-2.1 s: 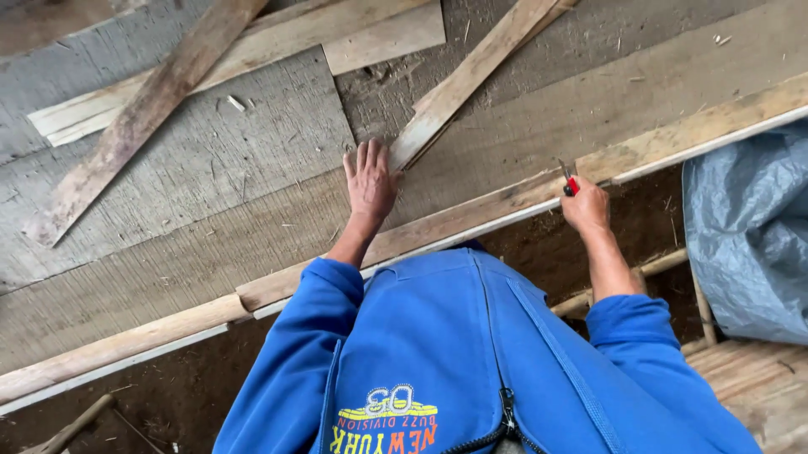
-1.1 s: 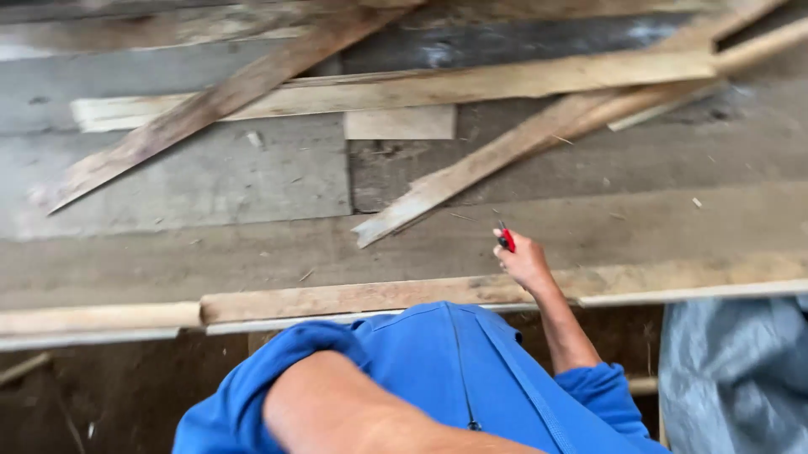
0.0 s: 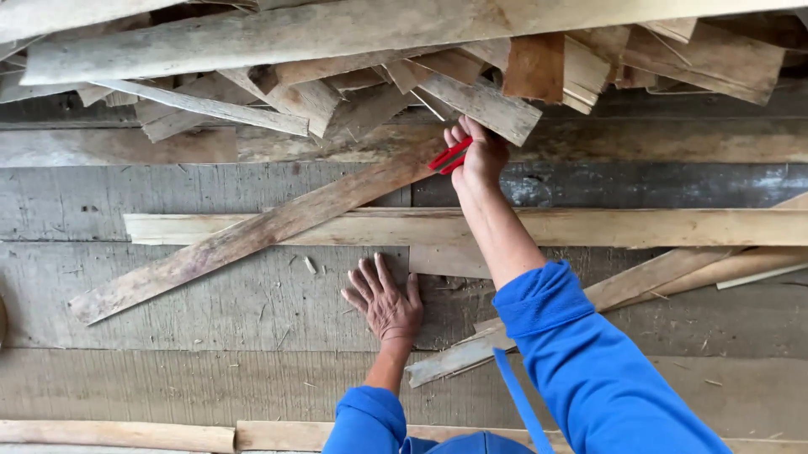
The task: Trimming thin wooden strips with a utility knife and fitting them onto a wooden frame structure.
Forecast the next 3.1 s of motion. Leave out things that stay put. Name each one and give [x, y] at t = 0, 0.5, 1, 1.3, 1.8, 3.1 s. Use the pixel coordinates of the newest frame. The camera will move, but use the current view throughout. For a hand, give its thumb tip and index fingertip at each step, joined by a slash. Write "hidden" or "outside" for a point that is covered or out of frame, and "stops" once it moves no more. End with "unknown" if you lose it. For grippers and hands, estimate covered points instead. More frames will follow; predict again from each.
red utility knife: [454, 154] [454, 139] [454, 150] [465, 183] stops
grey-beige veneer slat: [369, 113] [369, 113] [369, 113] [406, 143] [390, 153] [394, 152]
right hand: [470, 116]/[472, 120] [473, 105]/[468, 109] [463, 111]/[456, 120] [453, 157]/[456, 166] [439, 171]/[447, 175] [441, 168]/[448, 170]

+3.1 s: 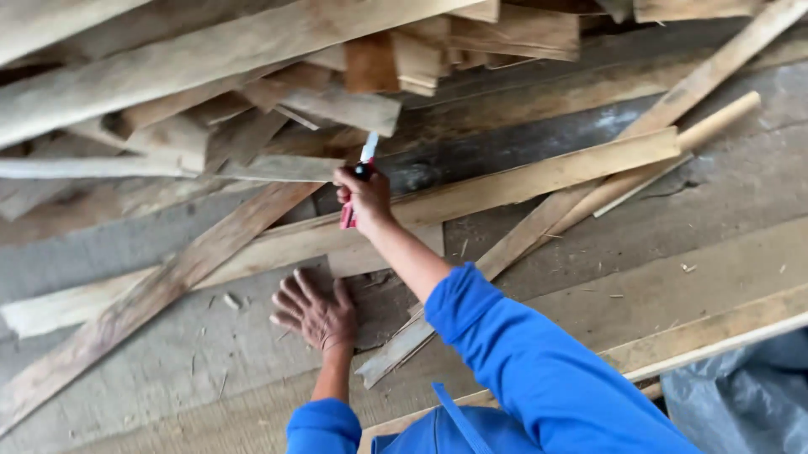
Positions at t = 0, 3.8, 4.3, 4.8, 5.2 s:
red utility knife: [359, 180] [611, 50] outside outside outside
grey-beige veneer slat: [284, 168] [311, 146] stops
small rectangular veneer scrap: hidden [600, 6] outside outside outside
left hand: [342, 281]/[294, 272] [358, 265]/[317, 262] unknown
right hand: [334, 172]/[342, 172] [605, 28]/[606, 30] outside/[627, 3] outside outside

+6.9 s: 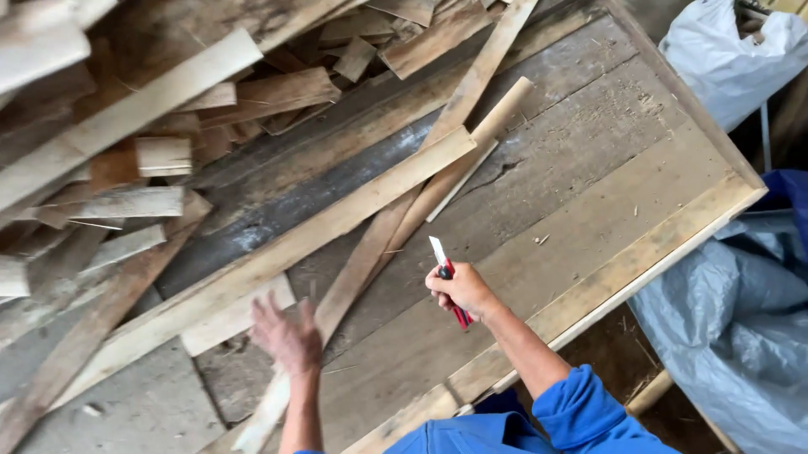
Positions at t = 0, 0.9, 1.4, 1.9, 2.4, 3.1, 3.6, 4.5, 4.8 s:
red utility knife: [448, 280] outside outside outside [645, 106] [502, 313] [464, 337] [450, 342] [450, 332]
thin narrow wooden strip: hidden outside outside outside [622, 74] [483, 293] [454, 346] [427, 305] [429, 295]
left hand: [306, 303]/[269, 292] [383, 231]/[341, 244] [383, 234]/[344, 245] [384, 225]/[344, 242] [376, 242]/[341, 245] [388, 452]/[374, 431] [460, 410]/[448, 400] [449, 415]/[430, 397] outside
right hand: [428, 282]/[432, 286] outside unknown

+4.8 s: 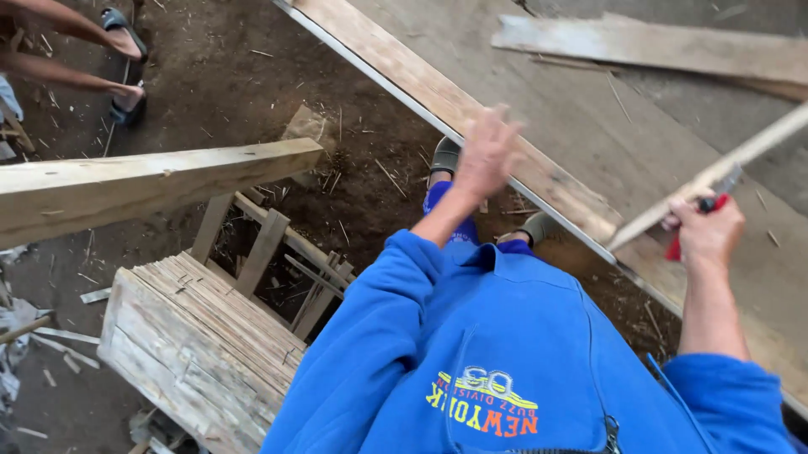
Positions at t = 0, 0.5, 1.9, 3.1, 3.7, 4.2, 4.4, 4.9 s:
red utility knife: [704, 208] [553, 167] [555, 170] [689, 216] [698, 228] [704, 218] [700, 225] [723, 232]
thin narrow wooden strip: [720, 170] [709, 212] [709, 212] [659, 203] [669, 206] [658, 199] [662, 204] [661, 218]
left hand: [516, 158]/[519, 124] outside outside [618, 240]/[629, 216] [618, 236]/[634, 211] [628, 236]/[638, 214] [625, 236]/[638, 215] [620, 236]/[636, 215]
right hand: [675, 200]/[701, 201] [537, 169]/[558, 150] [543, 169]/[554, 171] [659, 221]/[672, 219] [663, 212]/[685, 219] [668, 211]/[692, 215] [668, 216]/[690, 221] [700, 216]/[718, 222]

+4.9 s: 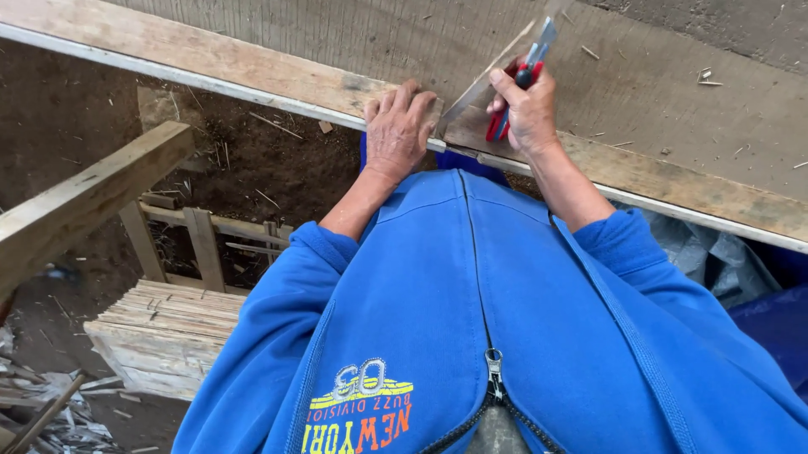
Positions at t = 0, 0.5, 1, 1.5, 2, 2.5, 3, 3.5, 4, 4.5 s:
red utility knife: [520, 78] [504, 47] [489, 52] [490, 56] [514, 43] [493, 64] [502, 66] [487, 68] [478, 59] [476, 108]
thin narrow wooden strip: [490, 73] [470, 58] [461, 66] [463, 53] [516, 3] [472, 47] [480, 51] [465, 61] [464, 49] [464, 45]
left hand: [430, 124]/[431, 96] [425, 123]/[437, 100] [421, 120]/[438, 103] [425, 120]/[436, 101] [427, 90]/[431, 82] [428, 125]/[429, 102] [428, 127]/[429, 119] [435, 122]/[427, 122] [444, 123]/[432, 121] [440, 119]/[434, 118]
right hand: [492, 70]/[512, 68] [472, 51]/[488, 45] [460, 67]/[478, 64] [459, 63]/[478, 58] [478, 39]/[496, 36] [462, 74]/[478, 67] [472, 75]/[487, 66] [461, 78]/[474, 75] [457, 85]/[477, 75] [493, 126]/[469, 93]

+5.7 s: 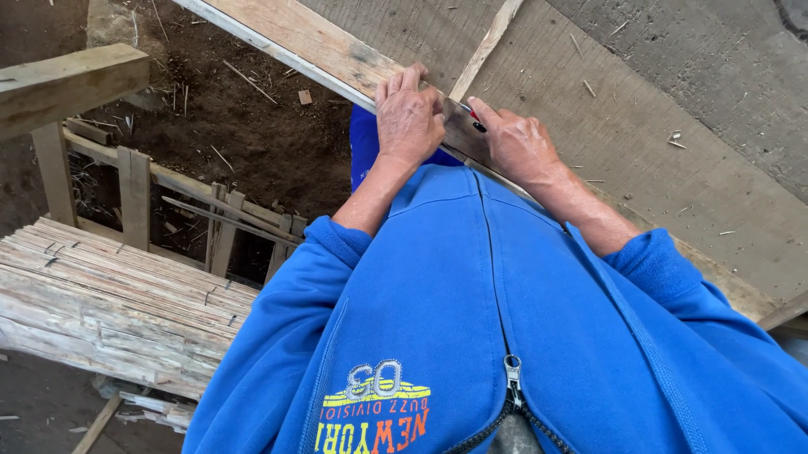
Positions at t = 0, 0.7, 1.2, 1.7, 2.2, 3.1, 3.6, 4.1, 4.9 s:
red utility knife: [473, 116] [483, 123] [494, 125] [491, 127] [488, 133] [601, 169] [653, 228] [651, 175] [653, 115]
thin narrow wooden strip: [486, 48] [488, 50] [490, 47] [491, 44] [481, 29] outside outside [544, 31] [598, 119]
long tan veneer strip with dark stains: [638, 224] [638, 224] [638, 224] [619, 219] [634, 223] [645, 232] [635, 232] [649, 240] [649, 240]
left hand: [439, 118]/[437, 118] [452, 112]/[437, 114] [451, 114]/[438, 110] [452, 114]/[441, 114] [447, 109]/[441, 98] [438, 115]/[428, 94] [445, 116]/[435, 96] [475, 118]/[476, 106] [520, 173]/[522, 177]
right hand: [496, 133]/[474, 100] [512, 138]/[484, 103] [507, 146]/[497, 122] [506, 139]/[498, 123] [504, 152]/[500, 122] [585, 181]/[611, 160] [633, 235]/[660, 225] [624, 170]/[645, 158] [647, 68]/[637, 87]

